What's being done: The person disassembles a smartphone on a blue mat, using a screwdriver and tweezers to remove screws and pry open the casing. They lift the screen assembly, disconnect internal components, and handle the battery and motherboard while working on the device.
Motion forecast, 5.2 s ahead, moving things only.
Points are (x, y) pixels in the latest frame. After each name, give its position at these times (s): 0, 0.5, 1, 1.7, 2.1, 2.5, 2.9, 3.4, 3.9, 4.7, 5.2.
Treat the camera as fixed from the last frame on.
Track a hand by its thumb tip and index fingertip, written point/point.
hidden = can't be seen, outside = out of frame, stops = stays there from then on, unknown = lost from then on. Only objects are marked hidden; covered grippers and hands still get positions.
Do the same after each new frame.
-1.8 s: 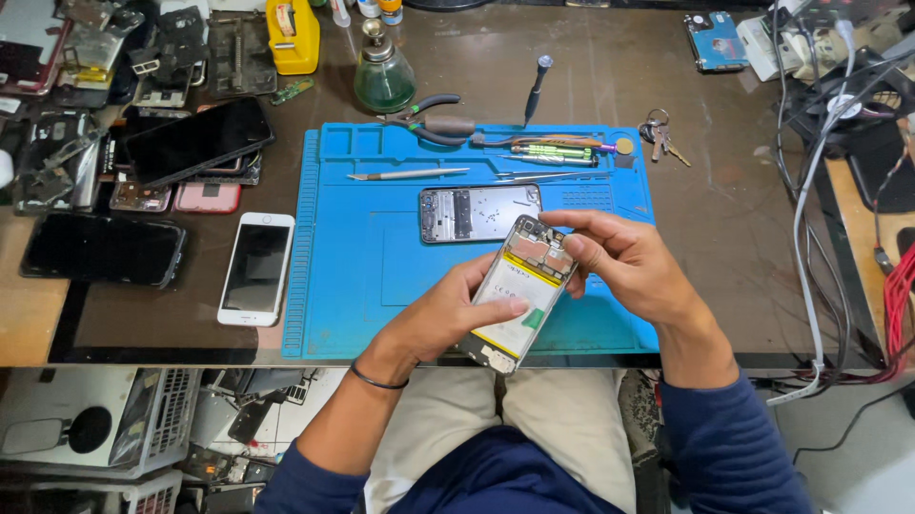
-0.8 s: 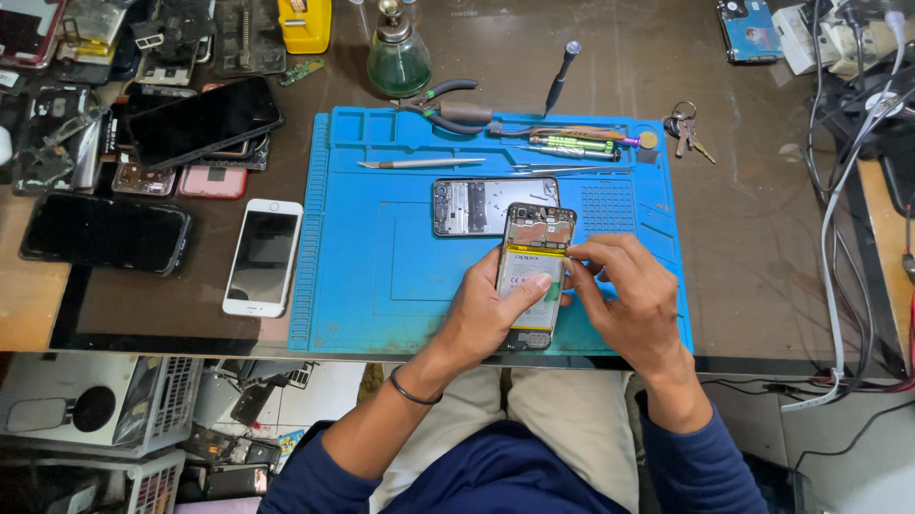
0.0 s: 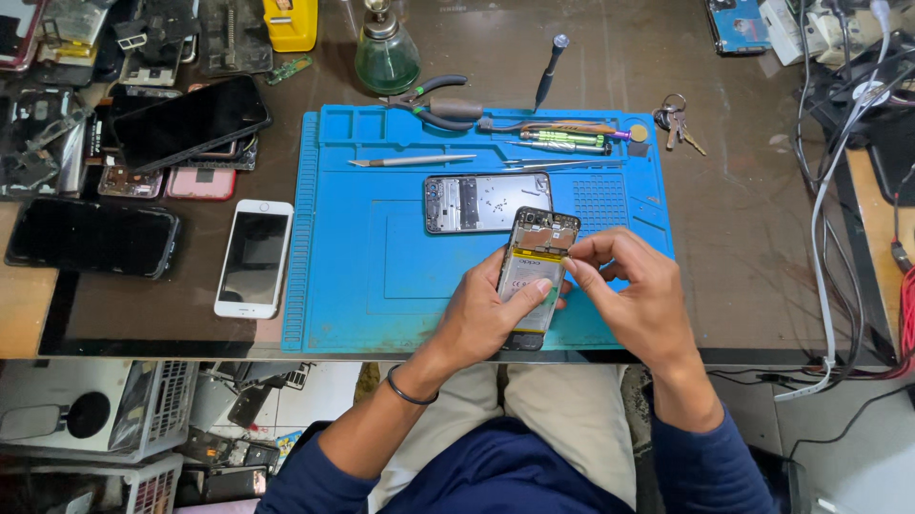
left hand: (558, 287)/(554, 265) (551, 290)/(549, 268) (542, 285)/(542, 266) (548, 296)/(550, 277) (543, 285)/(544, 268) (556, 287)/(555, 270) (545, 282)/(545, 264) (544, 262)/(553, 247) (489, 252)/(556, 239) (468, 248)/(558, 244) (487, 273)/(535, 223)
right hand: (573, 259)/(575, 250) (564, 258)/(556, 254) (555, 261)/(546, 255) (557, 259)/(553, 244) (562, 266)/(541, 260) (582, 265)/(559, 249) (580, 263)/(560, 246) (573, 277)/(578, 269) (561, 287)/(568, 309) (571, 282)/(566, 292) (539, 288)/(561, 261)

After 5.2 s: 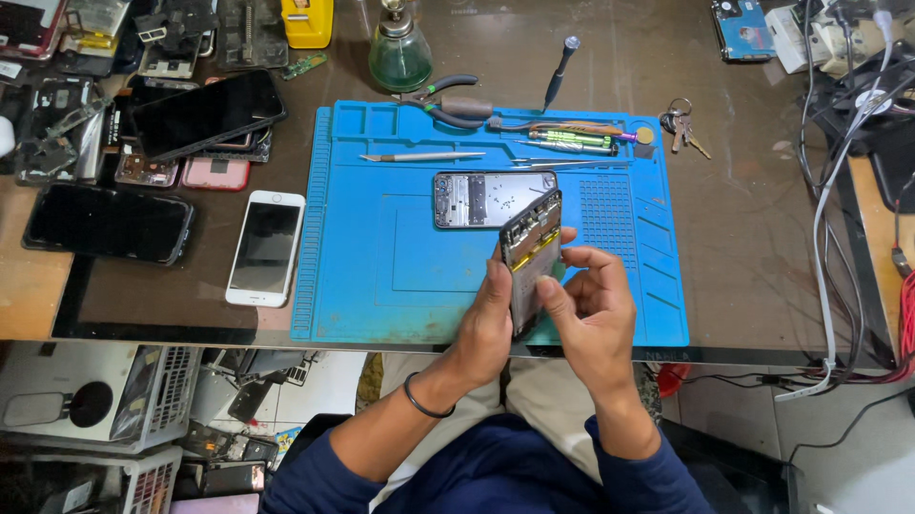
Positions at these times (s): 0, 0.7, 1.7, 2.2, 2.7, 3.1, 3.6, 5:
opened smartphone with exposed battery: (532, 267) (535, 291) (518, 294) (509, 300) (509, 305) (509, 306) (510, 306) (537, 265)
left hand: (498, 264)/(545, 217) (556, 275)/(558, 218) (533, 250)/(533, 211) (524, 247)/(539, 240) (517, 249)/(543, 255) (518, 244)/(549, 247) (517, 247)/(547, 250) (450, 193)/(551, 243)
right hand: (546, 283)/(569, 258) (554, 278)/(551, 275) (530, 290)/(521, 307) (515, 292)/(512, 318) (511, 293)/(525, 329) (510, 292)/(524, 331) (512, 293)/(524, 329) (608, 247)/(607, 221)

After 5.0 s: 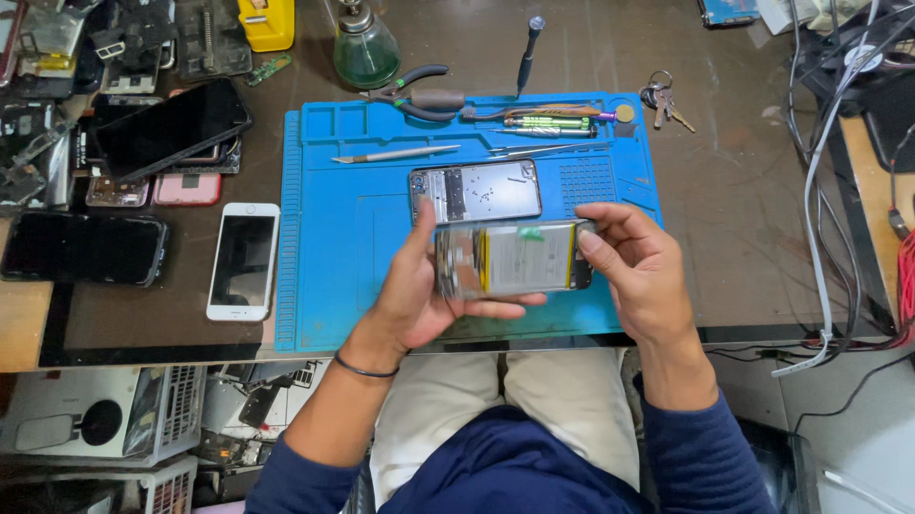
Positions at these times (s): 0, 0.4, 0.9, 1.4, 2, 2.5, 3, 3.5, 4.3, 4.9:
opened smartphone with exposed battery: (515, 258) (505, 247) (521, 274) (513, 269) (487, 259) (479, 259) (483, 262) (495, 264) (501, 267) (485, 262)
left hand: (415, 193)/(527, 235) (521, 249)/(527, 213) (529, 267)/(537, 238) (553, 292)/(523, 240) (469, 225)/(496, 208) (427, 224)/(506, 219) (440, 233)/(508, 225) (465, 233)/(513, 232) (470, 235)/(520, 236) (446, 230)/(505, 228)
right hand: (587, 234)/(586, 207) (540, 315)/(554, 288) (568, 251)/(545, 234) (533, 284)/(561, 253) (515, 328)/(516, 310) (493, 327)/(496, 309) (486, 331)/(488, 313) (494, 340)/(501, 318) (492, 346)/(505, 324) (484, 337)/(488, 319)

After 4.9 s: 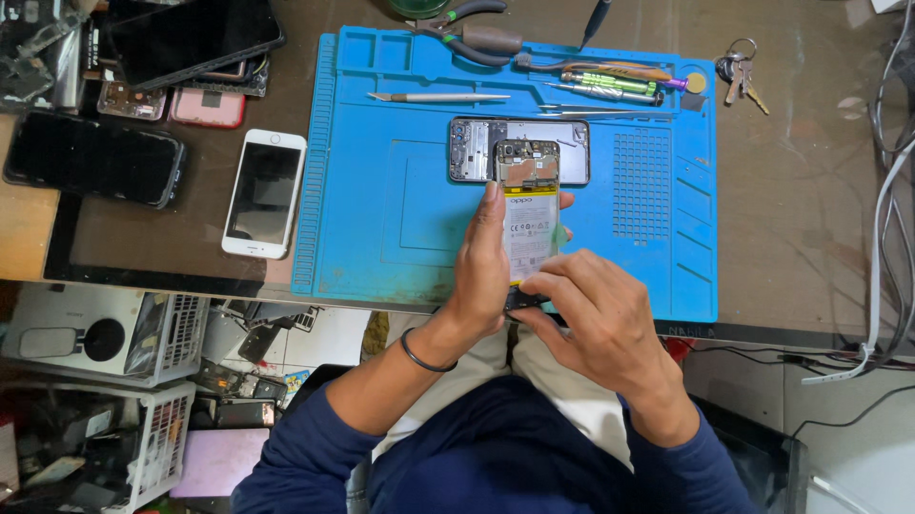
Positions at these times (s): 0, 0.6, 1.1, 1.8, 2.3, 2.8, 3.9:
opened smartphone with exposed battery: (529, 226) (544, 231) (508, 208) (519, 198) (515, 195) (512, 192) (507, 176)
left hand: (493, 184)/(554, 191) (518, 190)/(575, 198) (468, 158)/(553, 168) (467, 165)/(519, 152) (456, 166)/(505, 160) (456, 160)/(500, 153) (498, 180)/(500, 133)
right hand: (515, 305)/(523, 287) (515, 311)/(534, 294) (547, 290)/(556, 263) (582, 244)/(582, 225) (587, 225)/(585, 209) (584, 232)/(581, 216) (541, 294)/(604, 192)

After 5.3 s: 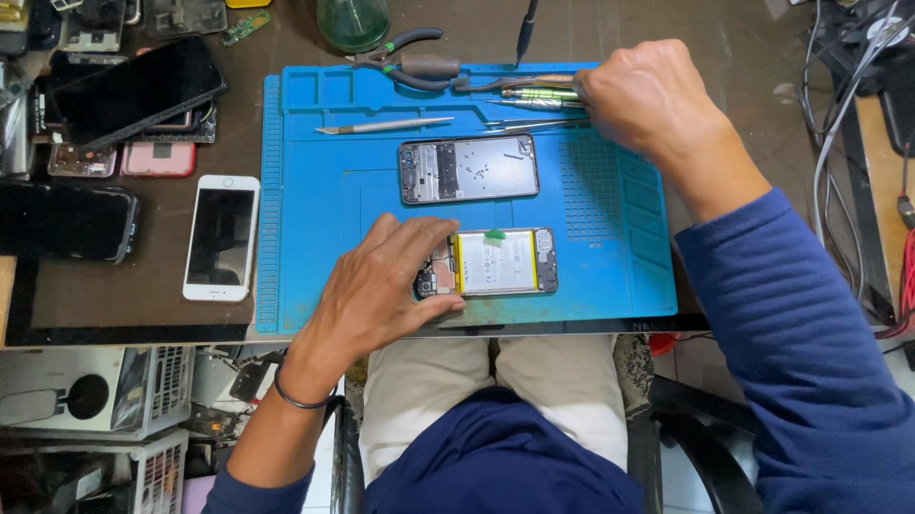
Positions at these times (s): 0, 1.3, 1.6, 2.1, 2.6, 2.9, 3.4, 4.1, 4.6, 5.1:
silver precision screwdriver: (543, 104) (654, 193) (613, 227) (606, 231) (591, 227) (589, 232) (591, 239) (614, 232) (613, 240) (621, 241)
left hand: (464, 305)/(453, 226) (531, 288)/(543, 248) (533, 282)/(545, 249) (532, 282)/(546, 249) (530, 281)/(546, 248) (530, 282)/(548, 247) (533, 284)/(544, 248) (552, 266)/(551, 227) stops
right hand: (614, 94)/(612, 100) (654, 191)/(669, 188) (624, 225)/(640, 216) (614, 229)/(631, 222) (565, 218)/(605, 204) (589, 233)/(592, 218) (584, 222)/(584, 208) (586, 236)/(590, 187) (590, 244)/(592, 202) (627, 226)/(616, 204)

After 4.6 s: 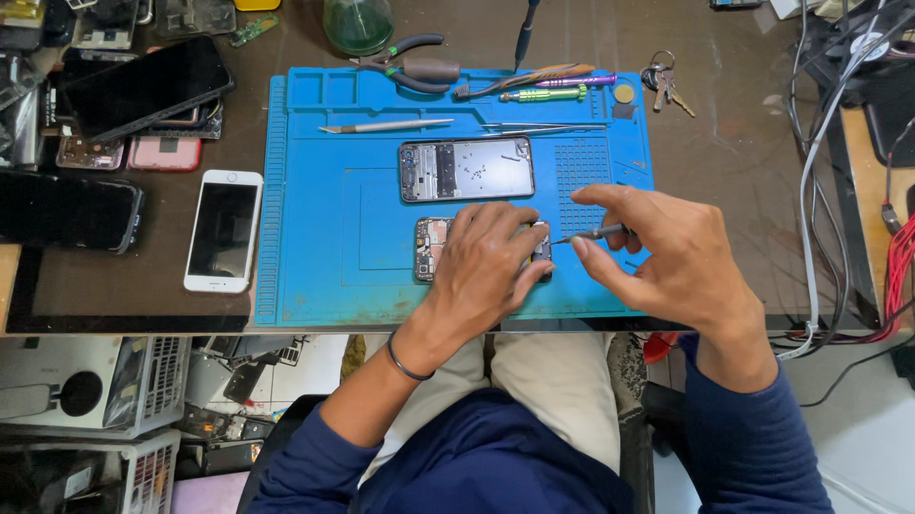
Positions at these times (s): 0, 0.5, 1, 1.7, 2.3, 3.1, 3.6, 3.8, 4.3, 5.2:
opened smartphone with exposed battery: (483, 250) (483, 250) (483, 250) (482, 251) (486, 230) (467, 215) (479, 200) (486, 201) (498, 205) (521, 219)
silver precision screwdriver: (598, 233) (605, 234) (595, 182) (566, 198) stops
left hand: (549, 266)/(545, 234) (548, 261)/(543, 230) (494, 178)/(491, 176) (504, 270)/(496, 244) (539, 257)/(512, 205) (394, 186)/(508, 191) (438, 176)/(515, 193) (445, 177)/(521, 198) (451, 182)/(535, 198) (509, 200)/(546, 230)
right hand: (579, 240)/(580, 199) (615, 224)/(603, 202) (605, 193)/(593, 185) (525, 287)/(527, 234) (526, 282)/(573, 242) (525, 272)/(522, 271) (513, 275)/(505, 272) (514, 277)/(506, 272) (502, 286)/(507, 265) (502, 298)/(519, 283)

